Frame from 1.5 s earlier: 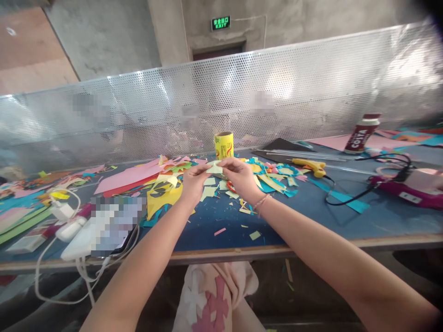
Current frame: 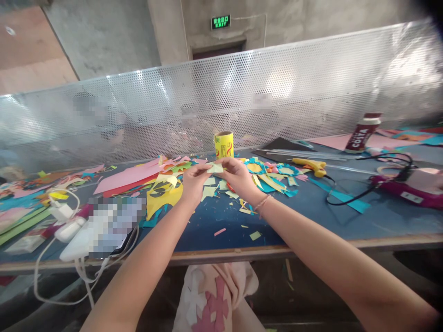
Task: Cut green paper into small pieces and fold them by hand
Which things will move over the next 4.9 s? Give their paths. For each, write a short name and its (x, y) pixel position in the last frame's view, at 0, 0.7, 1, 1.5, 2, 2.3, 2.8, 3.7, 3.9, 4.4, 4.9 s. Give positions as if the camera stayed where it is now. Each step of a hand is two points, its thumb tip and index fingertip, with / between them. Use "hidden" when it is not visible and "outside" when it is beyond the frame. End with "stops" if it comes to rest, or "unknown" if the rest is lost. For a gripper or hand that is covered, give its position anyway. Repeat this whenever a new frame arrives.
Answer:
right hand: (215, 170)/(215, 165) (215, 172)/(216, 167) (215, 171)/(217, 168) (218, 169)/(221, 167) (222, 163)/(221, 164) (218, 166)/(219, 164) stops

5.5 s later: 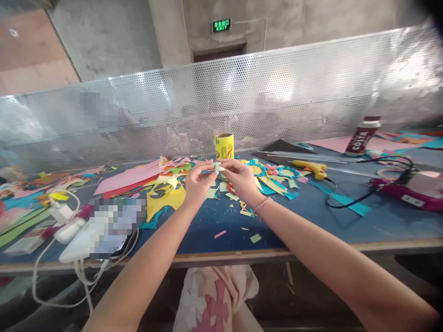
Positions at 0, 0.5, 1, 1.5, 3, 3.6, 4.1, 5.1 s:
small light green paper piece: (218, 167) (218, 169) (218, 169) (217, 171) (221, 174) (222, 178) (219, 176) (216, 171)
left hand: (218, 172)/(216, 168) (219, 171)/(213, 170) (216, 170)/(213, 168) (216, 172)/(215, 166) (219, 174)/(215, 173) (221, 179)/(218, 178) (218, 175)/(213, 175) (215, 173)/(212, 170)

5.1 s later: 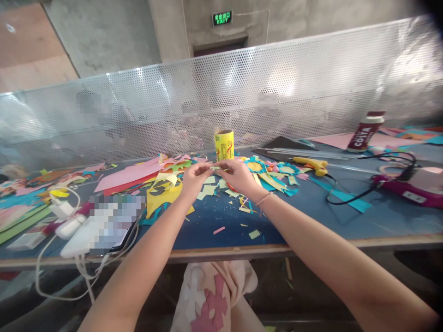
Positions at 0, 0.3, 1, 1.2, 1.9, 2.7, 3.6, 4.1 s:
left hand: (214, 170)/(212, 167) (213, 169)/(212, 169) (214, 168)/(213, 167) (214, 168)/(213, 166) (216, 168)/(214, 165) (216, 169)/(213, 165) (220, 173)/(216, 175) (218, 173)/(215, 174)
right hand: (216, 170)/(212, 167) (216, 172)/(211, 167) (219, 169)/(217, 163) (221, 167)/(217, 166) (220, 169)/(216, 170) (221, 170)/(216, 172) (219, 171)/(220, 176) (215, 171)/(221, 180)

